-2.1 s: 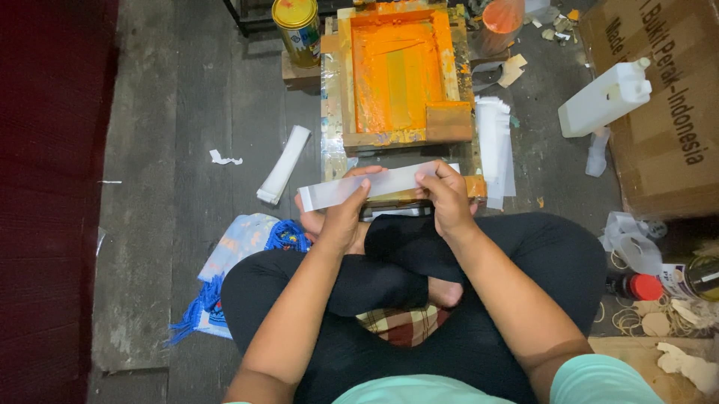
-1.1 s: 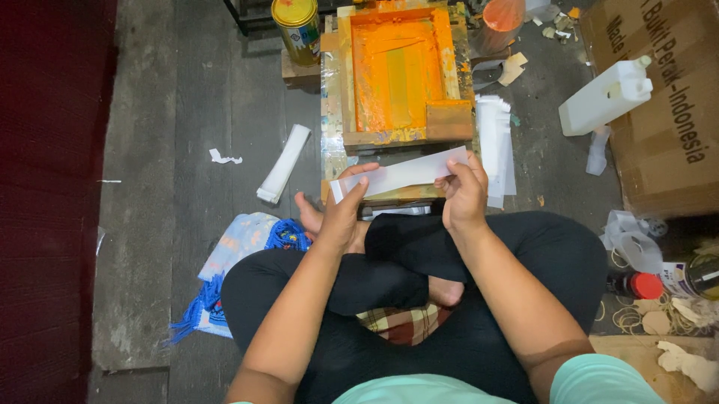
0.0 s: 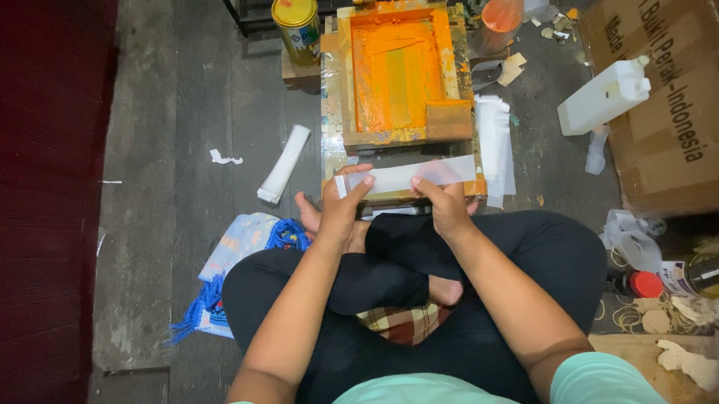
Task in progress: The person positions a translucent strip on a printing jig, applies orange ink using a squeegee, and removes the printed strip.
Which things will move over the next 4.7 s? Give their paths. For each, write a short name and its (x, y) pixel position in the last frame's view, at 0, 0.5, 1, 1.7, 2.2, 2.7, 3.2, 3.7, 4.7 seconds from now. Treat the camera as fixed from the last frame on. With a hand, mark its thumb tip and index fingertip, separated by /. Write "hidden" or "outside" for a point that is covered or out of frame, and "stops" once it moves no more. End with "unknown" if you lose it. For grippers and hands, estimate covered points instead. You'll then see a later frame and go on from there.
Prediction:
translucent plastic strip: (406, 177) (419, 170) (417, 168) (399, 188) (392, 190) (400, 187) (399, 122) (393, 130) (393, 130)
wooden screen frame with orange ink: (399, 76) (399, 76) (399, 76) (399, 76) (399, 74) (405, 52) (408, 39) (398, 43) (400, 58)
wooden squeegee: (449, 119) (449, 119) (449, 119) (459, 109) (464, 103) (461, 72) (468, 54) (463, 58) (455, 86)
left hand: (375, 179)/(371, 166) (373, 181)/(368, 166) (403, 217)/(406, 195) (393, 218)/(396, 198) (382, 216)/(384, 192) (395, 207)/(393, 183) (386, 151)/(376, 137) (404, 177)/(390, 156) (412, 179)/(401, 155)
right hand: (414, 178)/(418, 179) (429, 165)/(432, 168) (424, 156)/(427, 156) (422, 144)/(420, 104) (420, 144)/(414, 110) (425, 111)/(430, 87) (426, 94)/(435, 60) (425, 98)/(434, 65) (427, 120)/(435, 81)

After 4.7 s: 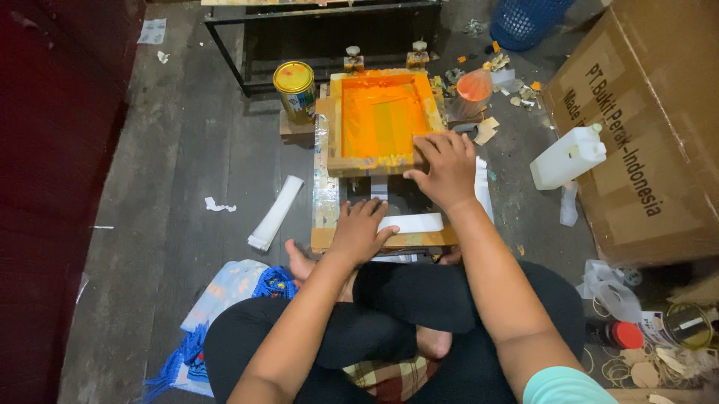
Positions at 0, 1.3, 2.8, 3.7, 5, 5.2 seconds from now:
wooden squeegee: (433, 145) (387, 139) (381, 137) (388, 162) (389, 171) (389, 168)
left hand: (396, 226)/(386, 204) (361, 211)/(348, 189) (359, 210)/(346, 188) (365, 220)/(353, 195) (357, 214)/(342, 192) (361, 215)/(347, 193)
right hand: (410, 173)/(415, 140) (386, 153)/(379, 136) (381, 156)/(373, 133) (393, 160)/(393, 173) (395, 179)/(385, 171) (395, 173)/(379, 165)

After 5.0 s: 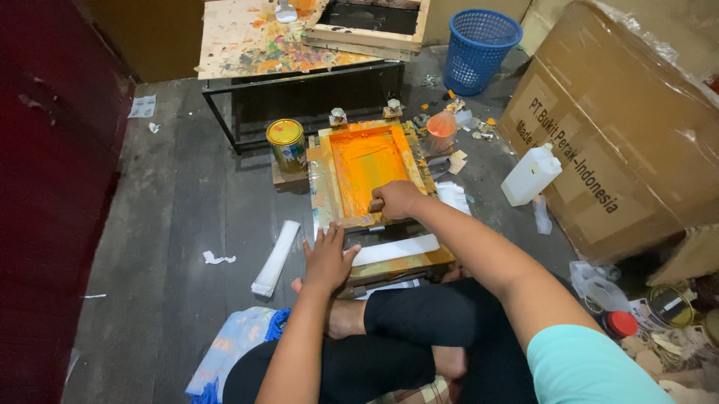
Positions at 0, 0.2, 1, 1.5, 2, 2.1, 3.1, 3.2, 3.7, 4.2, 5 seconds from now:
wooden squeegee: (382, 203) (381, 201) (371, 183) (380, 208) (370, 178) (372, 182) (376, 211) (376, 210) (376, 209) (376, 208) (375, 202)
left hand: (360, 244)/(342, 227) (364, 245)/(346, 227) (361, 241)/(342, 223) (377, 249)/(362, 230) (369, 245)/(354, 225) (364, 242)/(348, 224) (370, 247)/(353, 228) (371, 247)/(354, 228) (372, 244)/(355, 228) (371, 243)/(354, 227) (367, 239)/(348, 223)
right hand: (389, 210)/(377, 204) (388, 204)/(372, 200) (376, 195)/(365, 181) (384, 218)/(373, 206) (376, 186)/(365, 177) (375, 195)/(364, 179) (383, 216)/(371, 207) (383, 215)/(371, 207) (381, 214)/(369, 205) (382, 213)/(372, 207) (383, 207)/(376, 206)

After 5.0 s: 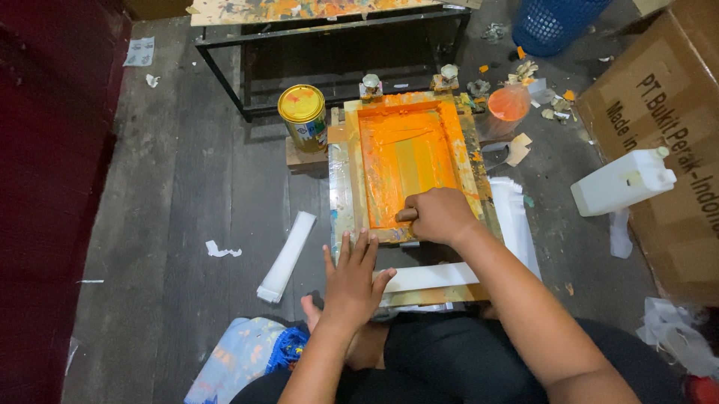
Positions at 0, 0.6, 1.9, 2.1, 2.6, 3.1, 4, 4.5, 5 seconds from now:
wooden squeegee: (411, 214) (413, 193) (411, 195) (412, 197) (413, 208) (414, 202) (418, 219) (414, 196) (419, 222)
left hand: (397, 267)/(375, 238) (387, 262)/(362, 235) (393, 266)/(368, 235) (394, 266)/(369, 236) (399, 271)/(376, 240) (398, 271)/(377, 240) (400, 276)/(379, 243) (389, 267)/(366, 237) (406, 285)/(387, 248)
right hand: (421, 223)/(412, 217) (427, 206)/(414, 191) (423, 209)/(408, 186) (425, 211)/(407, 188) (426, 220)/(412, 207) (431, 211)/(412, 201) (432, 230)/(408, 221) (422, 206)/(406, 184) (437, 231)/(416, 228)

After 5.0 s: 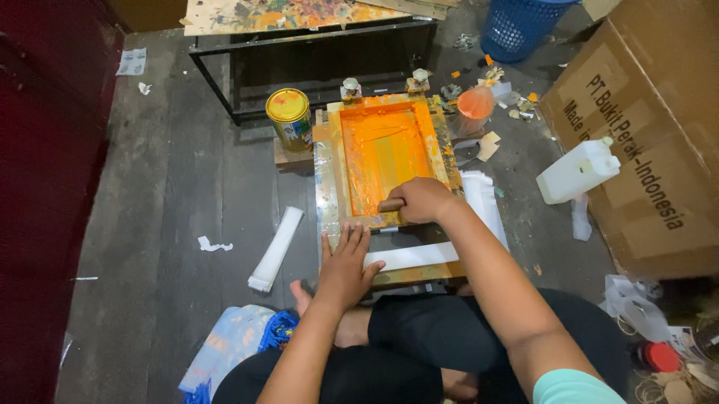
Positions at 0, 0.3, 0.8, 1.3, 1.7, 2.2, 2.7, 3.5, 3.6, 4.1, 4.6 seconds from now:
wooden squeegee: (395, 204) (391, 182) (390, 186) (390, 192) (388, 180) (391, 204) (389, 178) (389, 199) (387, 190) (385, 187) (387, 201)
left hand: (385, 261)/(368, 230) (380, 253)/(361, 226) (374, 253)/(355, 225) (380, 258)/(363, 229) (368, 246)/(349, 221) (389, 267)/(377, 239) (361, 241)/(342, 217) (382, 260)/(365, 231) (378, 255)/(361, 228) (365, 247)/(345, 220) (382, 262)/(365, 233)
right hand: (411, 210)/(393, 210) (402, 189)/(385, 180) (399, 196)/(386, 180) (401, 193)/(398, 201) (397, 188)/(386, 172) (398, 209)/(389, 207) (398, 186)/(387, 171) (396, 202)/(385, 194) (395, 194)/(388, 193) (391, 196)/(382, 181) (394, 204)/(394, 205)

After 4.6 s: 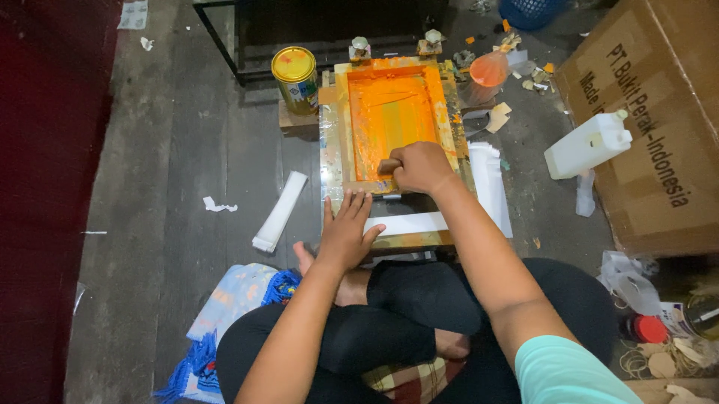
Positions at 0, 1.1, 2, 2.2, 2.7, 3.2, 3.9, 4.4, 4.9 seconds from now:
wooden squeegee: (393, 166) (396, 158) (395, 169) (395, 167) (393, 148) (396, 166) (394, 145) (398, 169) (395, 144)
left hand: (385, 225)/(370, 197) (383, 220)/(366, 195) (389, 229)/(376, 200) (388, 229)/(374, 200) (370, 208)/(351, 184) (381, 224)/(366, 197) (373, 213)/(356, 186) (378, 225)/(361, 198) (374, 214)/(356, 186)
right hand: (400, 168)/(400, 171) (402, 164)/(401, 162) (401, 174)/(390, 163) (401, 171)/(396, 168) (398, 159)/(390, 143) (400, 174)/(392, 162) (398, 158)/(390, 142) (405, 172)/(400, 171) (401, 154)/(392, 138)

